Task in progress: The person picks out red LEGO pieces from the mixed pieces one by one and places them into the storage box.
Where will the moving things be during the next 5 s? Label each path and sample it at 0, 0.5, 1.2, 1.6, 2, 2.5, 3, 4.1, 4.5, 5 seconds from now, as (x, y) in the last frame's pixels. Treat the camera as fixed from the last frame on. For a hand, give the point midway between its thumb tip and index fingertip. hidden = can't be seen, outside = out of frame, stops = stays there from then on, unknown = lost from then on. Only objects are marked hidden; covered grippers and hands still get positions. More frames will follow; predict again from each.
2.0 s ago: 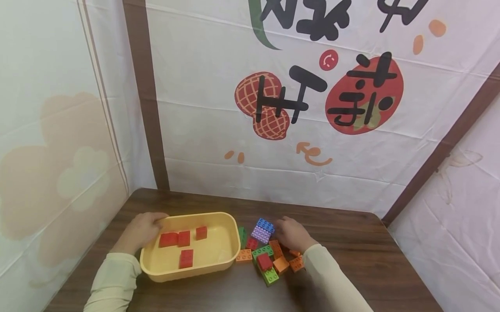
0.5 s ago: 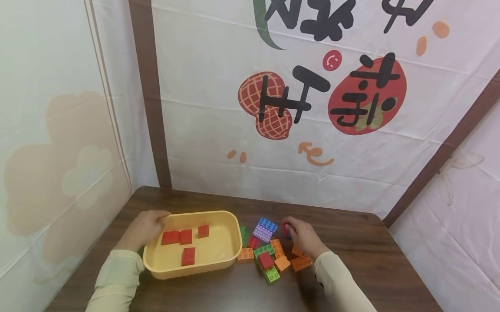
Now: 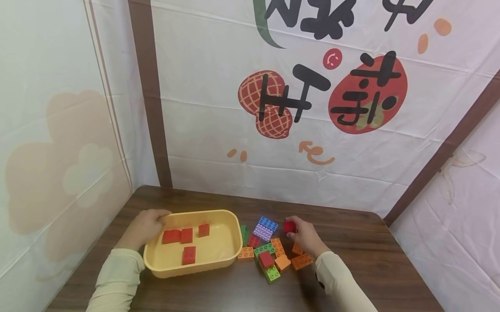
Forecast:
red LEGO brick: (290, 227) (286, 223) (259, 215) (243, 219) (230, 225) (214, 237) (210, 249) (211, 252) stops
right hand: (276, 227) (271, 224) (245, 218) (229, 220) (218, 228) (201, 240) (198, 252) (201, 258) (193, 253) (199, 244)

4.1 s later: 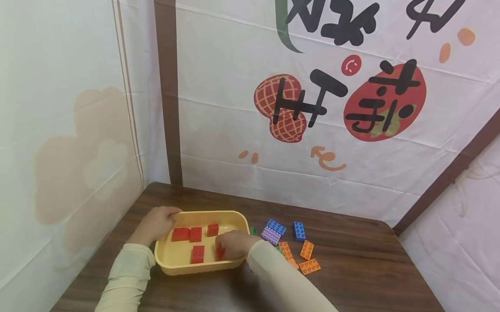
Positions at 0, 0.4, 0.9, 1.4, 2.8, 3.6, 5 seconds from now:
red LEGO brick: (275, 262) (275, 262) (275, 262) (275, 262) (275, 262) hidden (265, 233)
right hand: (211, 257) (203, 251) (209, 243) (217, 229) (255, 238) (260, 257) (249, 234)

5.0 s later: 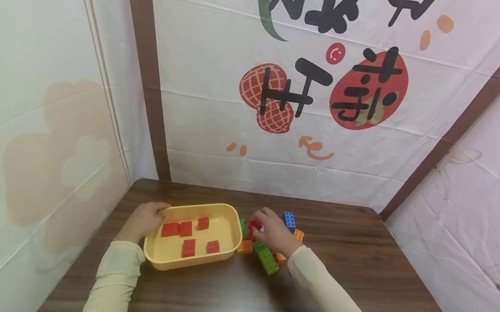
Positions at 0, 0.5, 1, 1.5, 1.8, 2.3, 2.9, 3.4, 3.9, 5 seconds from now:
red LEGO brick: (255, 224) (242, 223) (229, 225) (212, 226) (203, 229) (187, 231) (167, 244) (169, 248) (163, 245) (163, 249)
right hand: (240, 226) (228, 227) (216, 228) (198, 229) (190, 235) (174, 237) (154, 243) (157, 250) (145, 248) (236, 223)

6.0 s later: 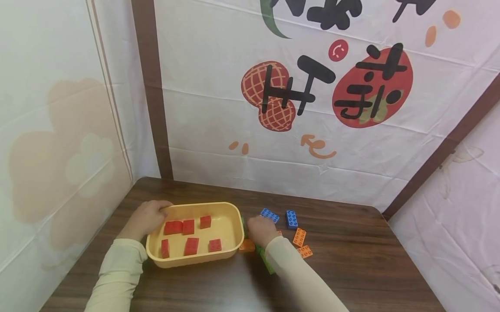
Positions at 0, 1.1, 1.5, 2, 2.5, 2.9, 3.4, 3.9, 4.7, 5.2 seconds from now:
red LEGO brick: hidden (255, 222) (256, 222) (256, 223) (243, 221) (229, 224) (215, 220) (207, 226) (213, 229) (214, 232)
right hand: (240, 232) (241, 222) (243, 223) (241, 224) (230, 222) (216, 224) (202, 222) (194, 230) (202, 231) (202, 234)

